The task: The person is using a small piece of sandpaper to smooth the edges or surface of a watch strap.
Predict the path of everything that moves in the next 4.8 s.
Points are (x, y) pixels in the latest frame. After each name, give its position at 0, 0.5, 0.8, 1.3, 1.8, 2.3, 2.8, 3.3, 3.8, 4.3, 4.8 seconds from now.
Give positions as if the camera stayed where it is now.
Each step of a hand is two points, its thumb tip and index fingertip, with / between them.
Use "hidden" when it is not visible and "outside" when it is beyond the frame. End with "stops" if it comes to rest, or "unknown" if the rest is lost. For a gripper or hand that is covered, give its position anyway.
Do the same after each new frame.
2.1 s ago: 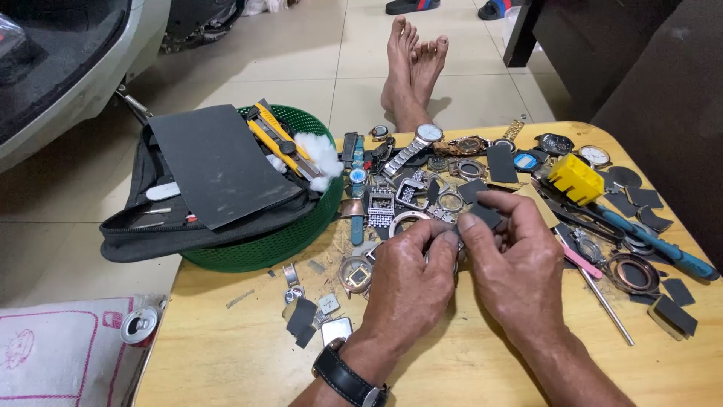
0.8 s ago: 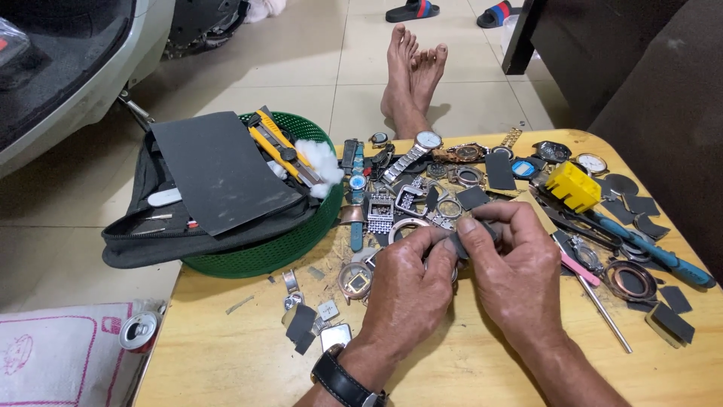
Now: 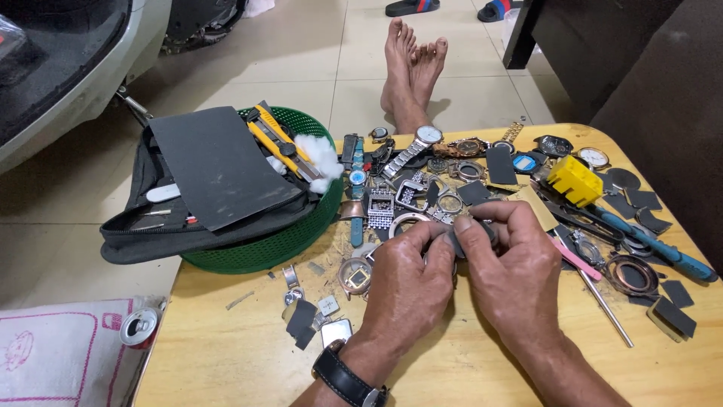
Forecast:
small dark sandpaper piece: (465, 237) (484, 219) (484, 222) (485, 222) (484, 221) (473, 232) (482, 228) stops
silver watch with metal link strap: (455, 260) (461, 245) (460, 244) (460, 246) (459, 245) (458, 251) (458, 243) (460, 240) (458, 239) stops
right hand: (462, 227)/(473, 213) (475, 213)/(484, 204) (470, 215)/(479, 205) (468, 219)/(479, 207) stops

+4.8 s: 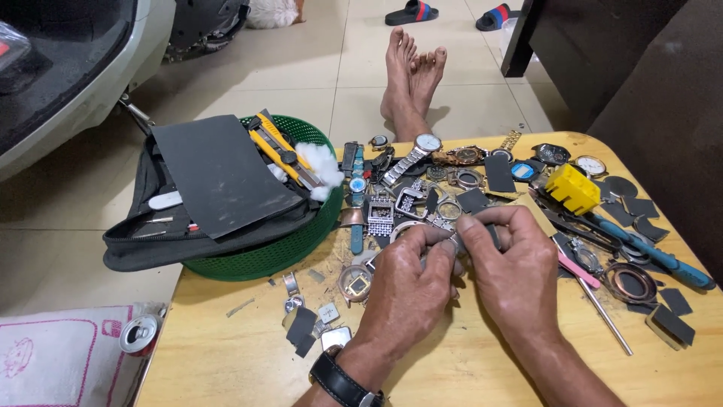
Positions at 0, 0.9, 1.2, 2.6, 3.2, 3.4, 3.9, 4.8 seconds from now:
small dark sandpaper piece: (487, 234) (489, 233) (487, 229) (483, 229) (482, 233) (481, 230) (466, 238) (486, 224)
left hand: (451, 251)/(460, 251) (454, 251)/(458, 251) (453, 250)/(459, 251) (458, 248)/(461, 248) (448, 246)/(456, 239) (449, 245)/(456, 239) (441, 242)/(460, 237) (453, 244)/(461, 242)
right hand: (466, 227)/(475, 223) (467, 224)/(476, 217) (470, 219)/(480, 211) (462, 225)/(466, 217) (461, 228)/(471, 226) (464, 229)/(473, 212) (460, 234)/(465, 219) (465, 222)/(470, 208)

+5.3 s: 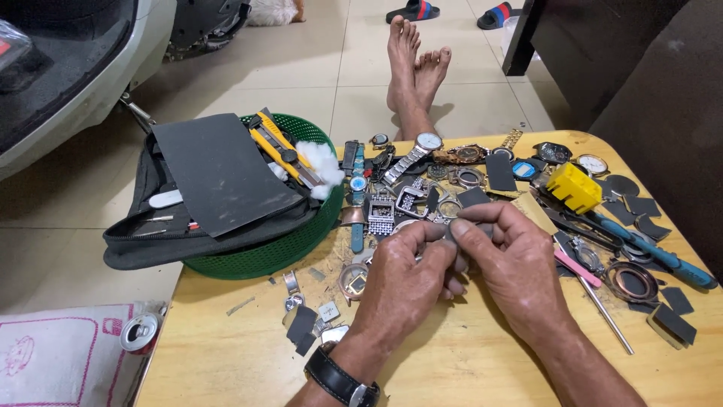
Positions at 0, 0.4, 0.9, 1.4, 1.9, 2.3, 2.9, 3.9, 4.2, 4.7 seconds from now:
small dark sandpaper piece: (477, 231) (475, 232) (484, 230) (480, 230) (477, 228) (481, 225) (476, 228) (464, 244) stops
silver watch with metal link strap: (451, 237) (446, 236) (451, 241) (449, 242) (456, 240) (452, 240) (458, 241) (445, 236) (450, 250) (442, 255)
left hand: (451, 246)/(461, 243) (449, 244)/(461, 238) (455, 245)/(466, 244) (450, 245)/(463, 230) (450, 247)/(466, 223) (449, 247)/(464, 227) (452, 249)/(466, 254) (440, 235)/(454, 233) (445, 249)/(468, 239) (440, 239)/(452, 222)
right hand: (461, 233)/(460, 220) (457, 234)/(463, 216) (465, 232)/(473, 215) (463, 232)/(472, 211) (479, 224)/(489, 203) (465, 233)/(480, 202) (477, 222)/(482, 202) (463, 226)/(460, 218) (462, 220)/(466, 210) (459, 231)/(456, 215)

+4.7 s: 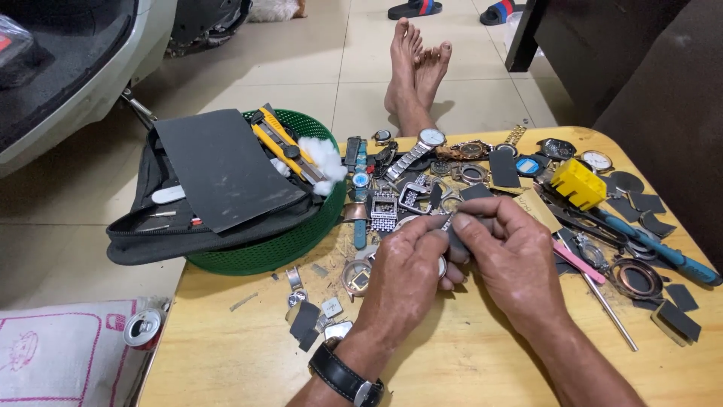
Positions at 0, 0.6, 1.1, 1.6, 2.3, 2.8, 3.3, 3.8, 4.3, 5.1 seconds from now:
left hand: (441, 236)/(453, 220) (446, 223)/(463, 246) (450, 224)/(464, 239) (444, 216)/(466, 238) (437, 247)/(460, 223) (433, 248)/(434, 203) (431, 251)/(434, 202) (433, 250)/(439, 199) (434, 253)/(437, 199) (435, 256)/(434, 200)
right hand: (460, 228)/(457, 213) (454, 236)/(458, 216) (462, 230)/(462, 221) (457, 231)/(463, 220) (459, 234)/(469, 212) (454, 233)/(467, 218) (457, 233)/(462, 225) (460, 225)/(464, 220) (468, 226)/(479, 215) (464, 218)/(468, 212)

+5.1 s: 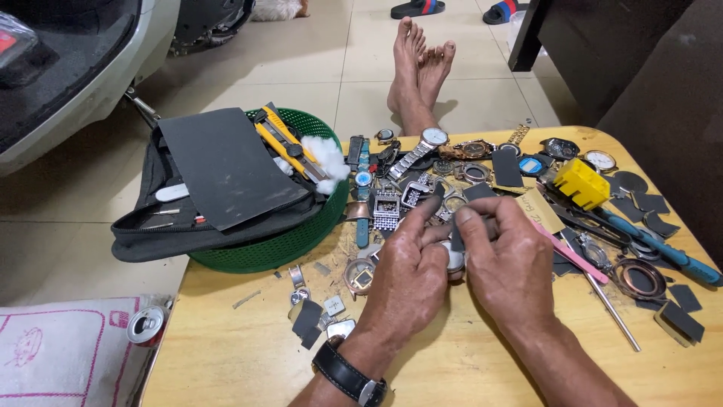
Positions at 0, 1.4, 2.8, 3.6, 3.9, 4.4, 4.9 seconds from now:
small dark sandpaper piece: (460, 233) (470, 234) (464, 237) (456, 252) (465, 228) (474, 224) (463, 224)
left hand: (436, 254)/(435, 199) (434, 259)/(431, 196) (451, 247)/(438, 206) (444, 228)/(453, 253) (451, 233)/(459, 243) (452, 227)/(458, 233) (444, 231)/(459, 236)
right hand: (465, 216)/(469, 210) (474, 218)/(484, 207) (464, 224)/(469, 213) (458, 226)/(464, 222) (476, 212)/(480, 203) (462, 220)/(473, 200) (461, 221)/(473, 203)

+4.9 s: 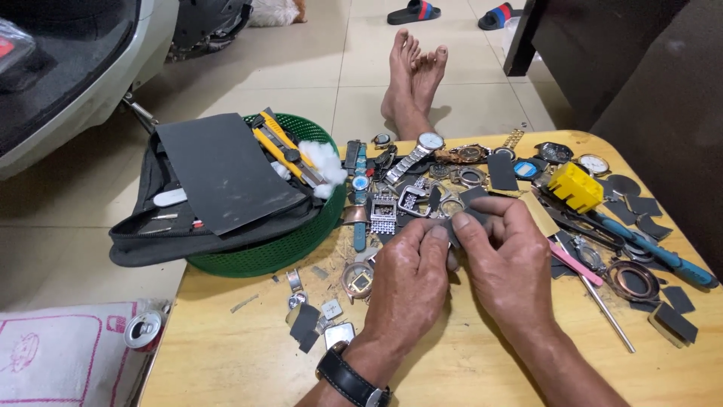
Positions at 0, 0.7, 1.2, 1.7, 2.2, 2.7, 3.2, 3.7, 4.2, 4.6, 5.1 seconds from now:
small dark sandpaper piece: (462, 226) (466, 229) (464, 230) (466, 227) (461, 232) (467, 241) (465, 243) (468, 236) (477, 230) (468, 239) (473, 238)
left hand: (443, 233)/(457, 239) (452, 241)/(460, 238) (447, 239)/(457, 240) (452, 241)/(462, 240) (445, 240)/(459, 230) (444, 240)/(457, 235) (450, 242)/(459, 247) (449, 246)/(461, 240) (448, 241)/(455, 229) (454, 248)/(453, 217) (452, 245)/(463, 246)
right hand: (460, 223)/(472, 205) (469, 221)/(469, 209) (469, 224)/(466, 215) (469, 222)/(466, 211) (465, 222)/(459, 209) (470, 232)/(460, 215) (466, 232)/(463, 216) (469, 225)/(477, 209) (484, 221)/(486, 205) (472, 229)/(476, 209) (476, 225)/(485, 203)

